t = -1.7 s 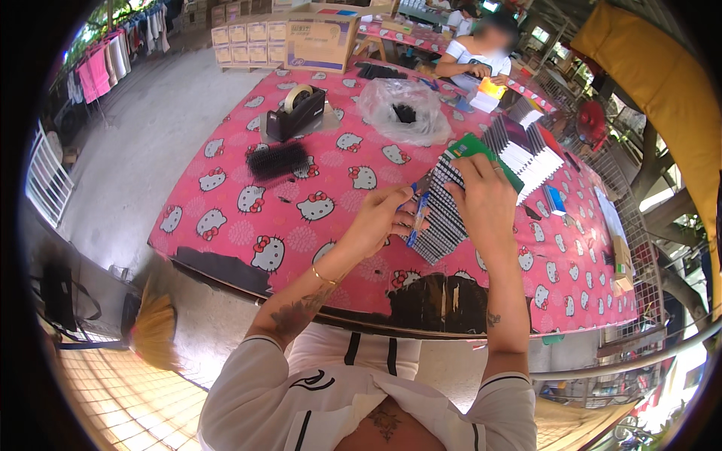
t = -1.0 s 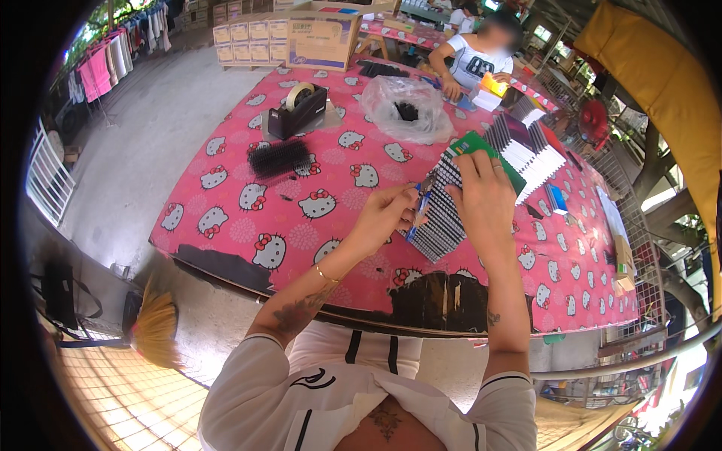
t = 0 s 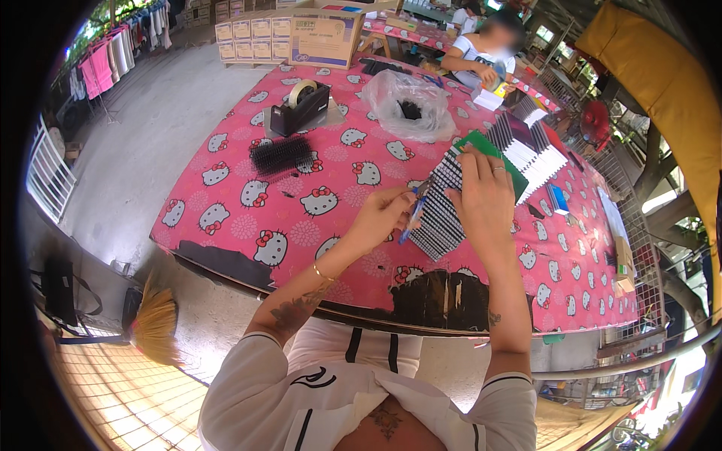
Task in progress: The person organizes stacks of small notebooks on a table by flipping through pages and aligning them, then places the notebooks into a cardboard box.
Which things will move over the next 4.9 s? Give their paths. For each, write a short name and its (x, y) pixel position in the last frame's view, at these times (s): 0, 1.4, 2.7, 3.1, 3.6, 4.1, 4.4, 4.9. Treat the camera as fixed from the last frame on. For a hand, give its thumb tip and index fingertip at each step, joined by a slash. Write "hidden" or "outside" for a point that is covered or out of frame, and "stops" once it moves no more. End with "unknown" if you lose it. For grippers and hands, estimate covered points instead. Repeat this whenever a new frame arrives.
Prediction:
blue-handled pliers: (417, 206) (413, 207) (407, 210) (404, 207) (408, 220) (403, 220) (402, 217) (396, 222)
left hand: (411, 196)/(418, 204) (407, 195)/(412, 200) (405, 207)/(405, 199) (402, 209)/(404, 199) (396, 207)/(406, 212) (395, 207)/(402, 215) (392, 205)/(401, 215) (393, 212)/(399, 214)
right hand: (454, 190)/(464, 159) (460, 178)/(457, 153) (461, 179)/(457, 153) (459, 181)/(456, 152) (455, 187)/(437, 147) unknown

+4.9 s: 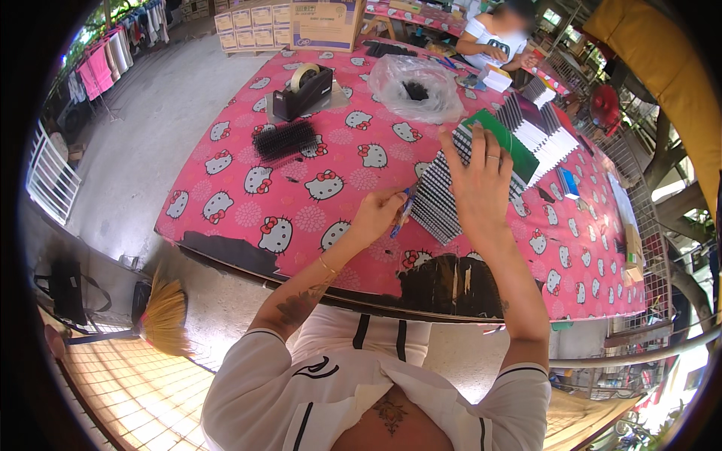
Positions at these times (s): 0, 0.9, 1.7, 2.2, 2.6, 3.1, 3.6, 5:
blue-handled pliers: (405, 205) (407, 202) (412, 210) (397, 212) (402, 221) (409, 204) (408, 204) (399, 206)
left hand: (402, 196)/(407, 198) (404, 200)/(406, 202) (400, 199)/(406, 207) (385, 202)/(394, 208) (392, 207)/(400, 215) (398, 193)/(405, 200) (404, 197)/(406, 194) (399, 207)/(403, 212)
right hand: (464, 169)/(447, 132) (464, 168)/(448, 132) (466, 171)/(452, 133) (461, 190)/(516, 161) (446, 208)/(495, 198) (451, 203)/(497, 198) (451, 203)/(497, 198) (441, 210)/(491, 202)

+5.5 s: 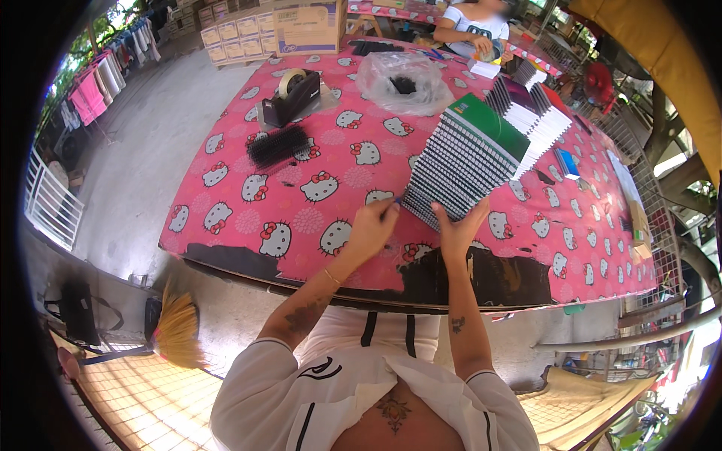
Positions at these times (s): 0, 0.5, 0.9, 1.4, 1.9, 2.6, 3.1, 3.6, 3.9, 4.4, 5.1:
blue-handled pliers: (395, 204) (392, 207) (394, 206) (399, 214) (401, 217) (398, 219) (401, 210) (393, 220) stops
left hand: (393, 203)/(400, 209) (395, 208)/(392, 206) (393, 206)/(398, 212) (390, 202)/(398, 210) (388, 202)/(394, 210) (388, 206)/(389, 213) (389, 206)/(388, 209) (385, 208)/(386, 207) (382, 205)/(388, 213) stops
right hand: (434, 206)/(488, 189) (434, 208)/(488, 192) (433, 209)/(487, 193) (433, 211)/(486, 195) (431, 215)/(482, 197) (429, 216)/(481, 197) (428, 218)/(481, 198) (427, 219)/(479, 198) stops

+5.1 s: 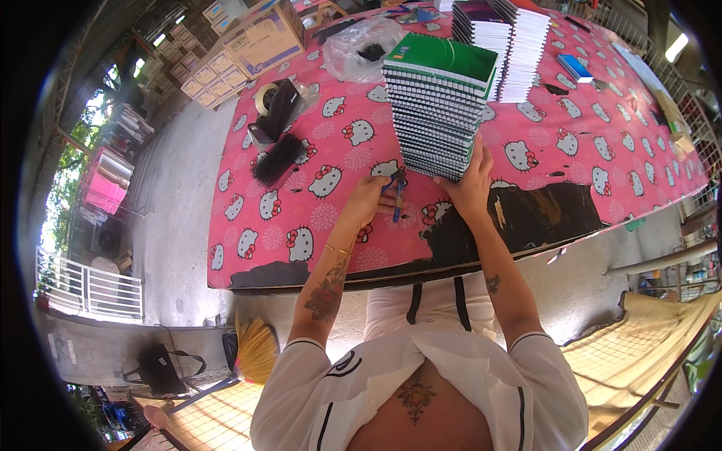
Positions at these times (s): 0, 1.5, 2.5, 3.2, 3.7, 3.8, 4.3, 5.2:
blue-handled pliers: (397, 191) hidden (330, 178) (333, 178) (328, 184) stops
stack of green spiral notebooks: (437, 104) (440, 103) (440, 106) (440, 106) (440, 106) (440, 106) (437, 101) (471, 94)
left hand: (387, 177)/(396, 186) (408, 185)/(397, 185) (342, 188)/(332, 171) (343, 191)/(334, 173) (364, 198)/(354, 177) (394, 209)/(390, 193) (432, 177)/(427, 164) (420, 143)/(436, 133)
right hand: (439, 180)/(481, 135) (442, 179)/(482, 133) (464, 203)/(474, 176) (464, 203)/(473, 177) (476, 193)/(482, 169) (482, 182)/(487, 157) (460, 168)/(447, 142) (466, 118)/(445, 131)

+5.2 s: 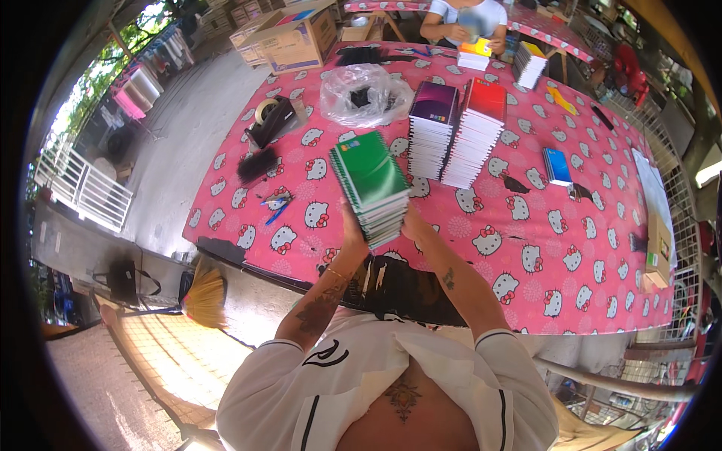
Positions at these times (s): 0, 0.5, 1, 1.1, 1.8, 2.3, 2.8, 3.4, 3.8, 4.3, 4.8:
stack of green spiral notebooks: (371, 186) (458, 211) (471, 213) (481, 214) (536, 181) (521, 153) (506, 149) (512, 153) (479, 149) (479, 139) (479, 139)
stack of purple spiral notebooks: (431, 127) (431, 127) (431, 127) (431, 127) (431, 127) (431, 127) (431, 127) (426, 128) (392, 128) stops
stack of red spiral notebooks: (475, 131) (475, 131) (475, 131) (475, 131) (475, 131) (475, 131) (475, 131) (471, 131) (434, 129) stops
left hand: (345, 200)/(366, 194) (417, 211)/(434, 209) (441, 204)/(461, 209) (448, 202)/(468, 208) (504, 163)/(522, 170) (483, 144)/(494, 147) (478, 184)/(480, 184) (398, 140)/(411, 141) (375, 143)/(388, 142) (336, 134)/(339, 134) (453, 62)/(441, 65)
right hand: (393, 191)/(376, 194) (470, 220)/(454, 217) (475, 215)/(462, 209) (480, 215)/(467, 209) (528, 189)/(513, 183) (515, 161)/(502, 157) (515, 167)/(503, 162) (510, 169)/(497, 166) (491, 166)/(478, 163) (515, 124)/(502, 120) (521, 133)/(520, 129)

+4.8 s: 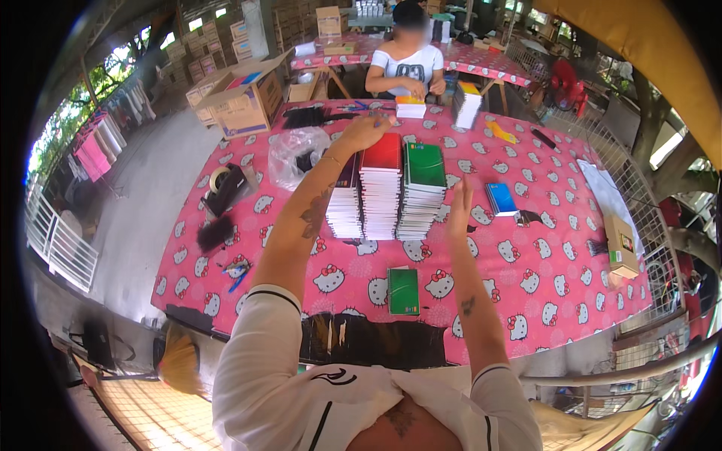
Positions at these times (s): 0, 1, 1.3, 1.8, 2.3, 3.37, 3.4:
single green notebook: (403, 291) (429, 270) (423, 159) (416, 165) stops
left hand: (384, 120)/(374, 123) (415, 265)/(409, 258) (413, 160)/(406, 151) (337, 283)/(330, 265) (293, 326)/(263, 301) (281, 322)/(263, 312) (281, 321)/(264, 311)
right hand: (455, 179)/(456, 174) (429, 272)/(429, 267) (435, 275)/(433, 272) (394, 322)/(395, 309) (392, 336)/(388, 319) stops

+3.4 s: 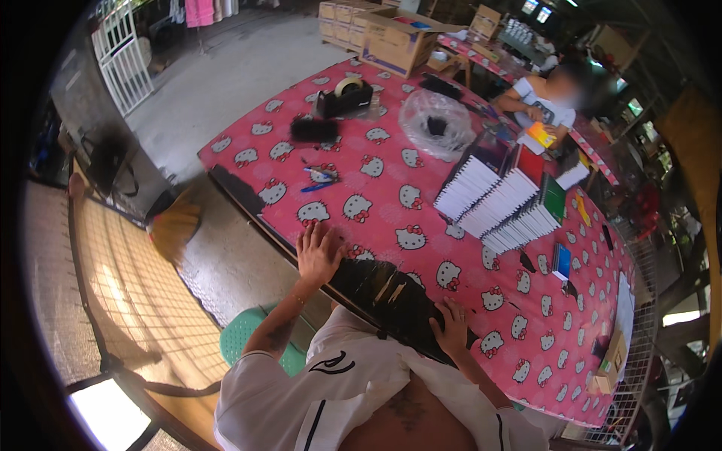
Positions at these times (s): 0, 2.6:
left hand: (343, 248)/(331, 229) (203, 121)/(207, 118)
right hand: (433, 319)/(439, 305) (159, 47)/(166, 29)

